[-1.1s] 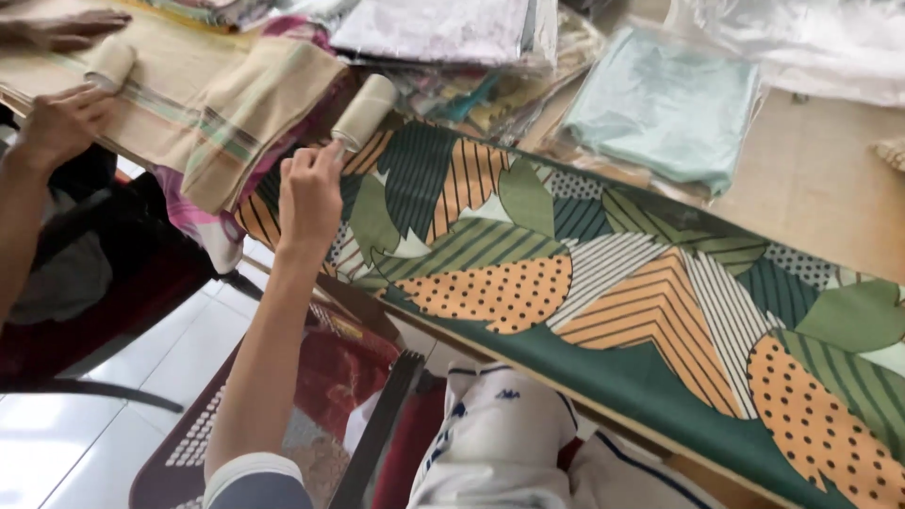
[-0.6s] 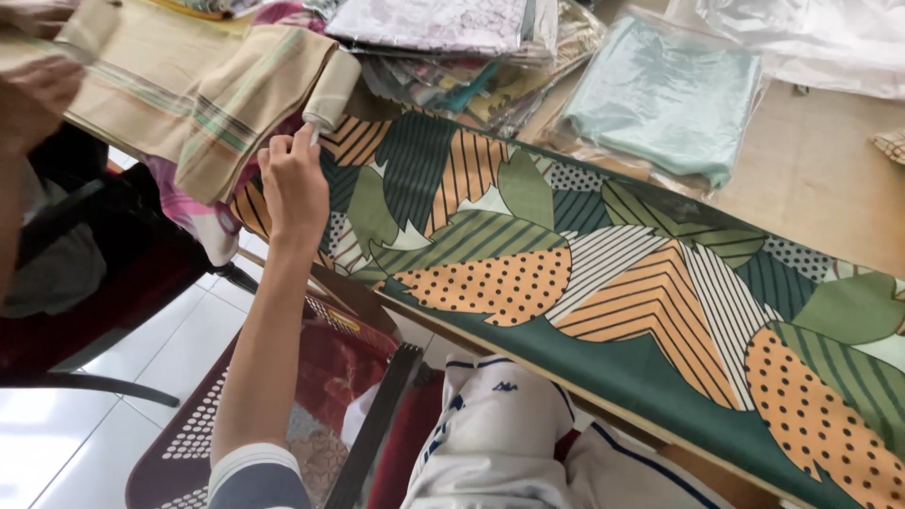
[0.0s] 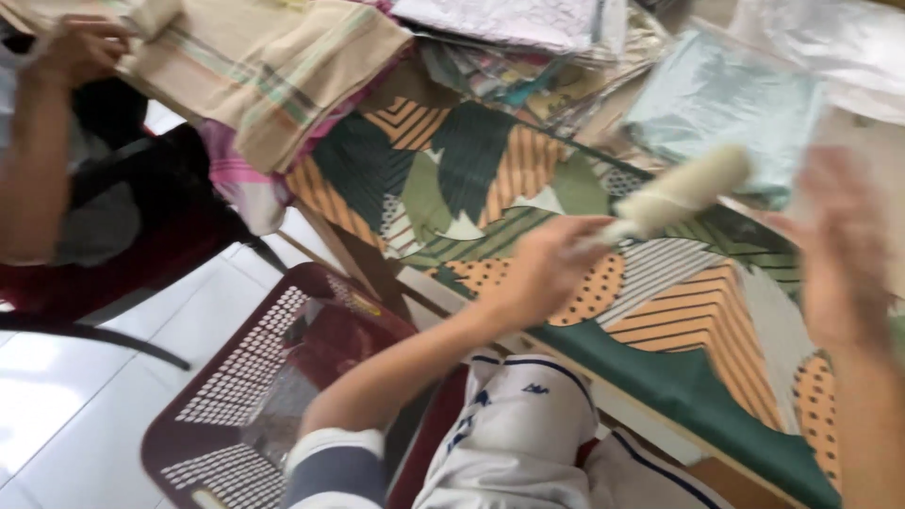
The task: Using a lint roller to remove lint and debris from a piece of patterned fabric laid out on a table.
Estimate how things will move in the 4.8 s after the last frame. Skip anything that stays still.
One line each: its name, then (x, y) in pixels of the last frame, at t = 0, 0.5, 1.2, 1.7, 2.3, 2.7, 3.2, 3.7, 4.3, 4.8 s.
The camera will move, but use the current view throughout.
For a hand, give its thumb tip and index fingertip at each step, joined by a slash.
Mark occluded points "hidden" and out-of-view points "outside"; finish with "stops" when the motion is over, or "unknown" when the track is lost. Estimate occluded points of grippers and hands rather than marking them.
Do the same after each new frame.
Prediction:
white-handled lint roller: (667, 199) (525, 80) (449, 106) (496, 115) (541, 127) (576, 168) (635, 190) (709, 214) (798, 231) (839, 242)
left hand: (608, 250)/(610, 221) (533, 152)/(529, 132) (448, 152)/(395, 125) (452, 158)/(395, 127) (453, 161)/(394, 129) (454, 162)/(397, 130) (451, 163)/(394, 131) stops
right hand: (818, 218)/(816, 174) (528, 129)/(513, 148) (491, 124)/(498, 108) (535, 148)/(541, 131) (582, 163)/(587, 148) (626, 192)/(629, 175) (685, 216)/(686, 204) (749, 254)/(761, 242) (842, 283)/(861, 263) (884, 293)/(904, 275)

